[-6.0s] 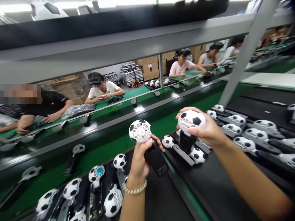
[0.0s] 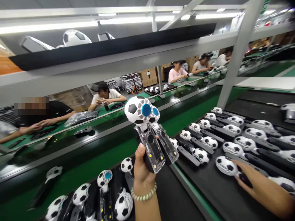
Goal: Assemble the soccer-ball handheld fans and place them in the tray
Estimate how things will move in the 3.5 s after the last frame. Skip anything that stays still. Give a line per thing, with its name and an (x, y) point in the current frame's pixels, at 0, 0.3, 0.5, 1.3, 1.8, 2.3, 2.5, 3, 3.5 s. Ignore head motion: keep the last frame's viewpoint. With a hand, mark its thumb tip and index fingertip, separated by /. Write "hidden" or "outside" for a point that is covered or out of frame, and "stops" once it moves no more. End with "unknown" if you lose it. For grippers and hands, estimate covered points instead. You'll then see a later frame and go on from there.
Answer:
soccer-ball handheld fan: (163, 136) (161, 135) (158, 136) (177, 141) (183, 137) (181, 136) (178, 137) stops
soccer-ball handheld fan: (146, 134) (135, 141) (128, 144) (169, 135) (160, 134) (163, 141) (161, 142) stops
left hand: (139, 143)/(153, 138) (129, 146)/(152, 142) (126, 146)/(151, 143) (171, 143)/(173, 144) (145, 133)/(155, 130) (158, 132)/(160, 135) (153, 135)/(159, 135) stops

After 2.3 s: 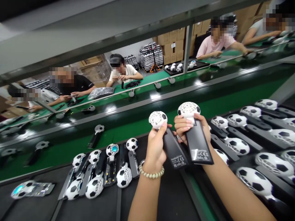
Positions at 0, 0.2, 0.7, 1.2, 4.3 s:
soccer-ball handheld fan: (195, 133) (191, 132) (189, 133) (189, 132) hidden
soccer-ball handheld fan: (168, 139) (165, 138) (165, 134) (165, 135) (166, 145)
left hand: (166, 122)/(168, 125) (160, 124)/(166, 125) (160, 124)/(166, 125) (160, 124)/(166, 125) (172, 133)/(163, 124)
right hand: (196, 115)/(185, 117) (189, 114)/(184, 121) (186, 121)/(181, 123) (187, 121)/(181, 123) (169, 126)/(160, 132)

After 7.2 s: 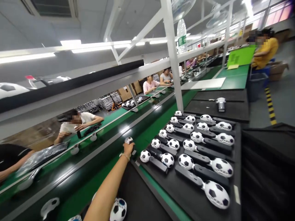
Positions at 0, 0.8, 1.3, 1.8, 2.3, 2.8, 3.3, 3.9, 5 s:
soccer-ball handheld fan: hidden outside outside outside outside (168, 220) outside hidden hidden
large black tray: (270, 166) (225, 154) (200, 147) (184, 167) (143, 219) (143, 219) (191, 163) (187, 203) (149, 162)

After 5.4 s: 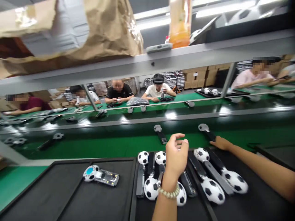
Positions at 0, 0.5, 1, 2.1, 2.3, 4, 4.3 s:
soccer-ball handheld fan: (207, 133) (147, 141) (165, 139) (212, 146) (205, 152) hidden hidden
soccer-ball handheld fan: (160, 134) (160, 134) (170, 129) (266, 136) (251, 130) outside outside
left hand: (186, 140)/(185, 137) (153, 132)/(146, 135) (163, 136)/(165, 132) (224, 133)/(232, 133) (217, 134)/(217, 134) unknown
right hand: (210, 139)/(214, 141) (162, 138)/(166, 143) (170, 131)/(171, 134) (255, 133)/(245, 135) (249, 133)/(229, 133) outside outside

